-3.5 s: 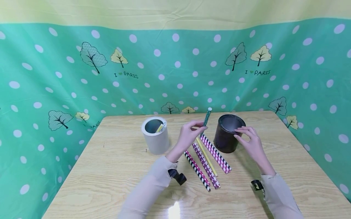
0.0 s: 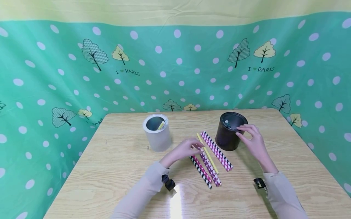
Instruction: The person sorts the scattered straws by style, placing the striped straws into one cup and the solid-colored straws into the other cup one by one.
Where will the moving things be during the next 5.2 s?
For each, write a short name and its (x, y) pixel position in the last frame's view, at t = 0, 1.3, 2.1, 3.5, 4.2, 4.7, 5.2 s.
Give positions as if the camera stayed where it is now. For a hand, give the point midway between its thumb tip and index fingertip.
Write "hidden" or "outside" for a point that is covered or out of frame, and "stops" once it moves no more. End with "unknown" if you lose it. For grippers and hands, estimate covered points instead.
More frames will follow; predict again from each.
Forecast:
black and white striped straw: (199, 168) (199, 168) (196, 168) (199, 157) (201, 144) (203, 131) (207, 118)
left hand: (202, 150) (194, 164) (192, 167) (194, 157) (197, 147) (201, 135) (206, 122)

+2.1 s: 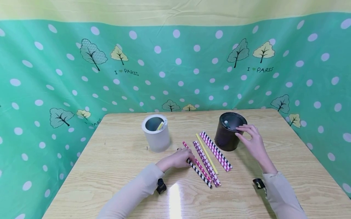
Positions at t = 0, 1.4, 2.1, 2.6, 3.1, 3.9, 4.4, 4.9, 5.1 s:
black and white striped straw: (196, 169) (198, 158) (200, 145) (203, 132) (206, 118) (217, 104) (223, 104) (225, 109) (226, 122)
left hand: (191, 167) (193, 157) (196, 147) (201, 135) (205, 122) (217, 109) (222, 107) (224, 112) (221, 115)

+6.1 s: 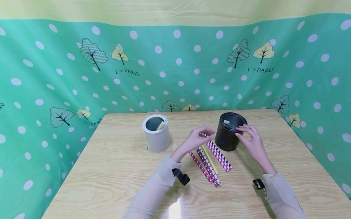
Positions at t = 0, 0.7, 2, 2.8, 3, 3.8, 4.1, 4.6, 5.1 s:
red polka-dot straw: (198, 162) (198, 162) (198, 162) (197, 162) (197, 162) (197, 161) (199, 156) (201, 149) (203, 136)
left hand: (213, 136) (205, 146) (198, 160) (196, 164) (195, 164) (196, 163) (197, 158) (199, 150) (203, 138)

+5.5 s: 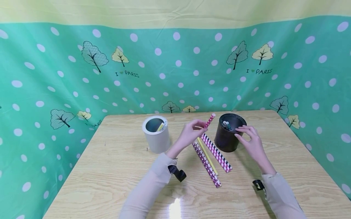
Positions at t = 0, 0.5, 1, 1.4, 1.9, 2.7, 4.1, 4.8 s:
red polka-dot straw: (207, 126) (212, 115) (216, 109) (221, 109) (222, 112) (223, 120) stops
left hand: (205, 127) (210, 116) (216, 111) (220, 109) (221, 113) (211, 134) (200, 154) (201, 159)

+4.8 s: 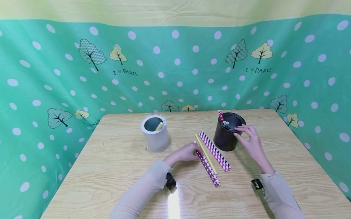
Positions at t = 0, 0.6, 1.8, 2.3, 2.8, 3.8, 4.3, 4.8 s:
purple patterned straw: (204, 164) (203, 167) (207, 161) (207, 149) (204, 135) (210, 113) (216, 107) (220, 107)
left hand: (200, 159) (200, 162) (201, 159) (202, 150) (200, 139) (209, 119) (214, 113) (220, 110)

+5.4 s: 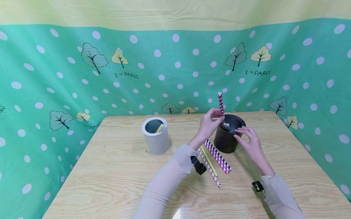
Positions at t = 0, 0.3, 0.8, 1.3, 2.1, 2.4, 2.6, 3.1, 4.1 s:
purple patterned straw: (222, 110) (221, 111) (224, 119) stops
left hand: (222, 114) (222, 116) (216, 125) (212, 136) (206, 149) (204, 152) (204, 155) (203, 159) (202, 163)

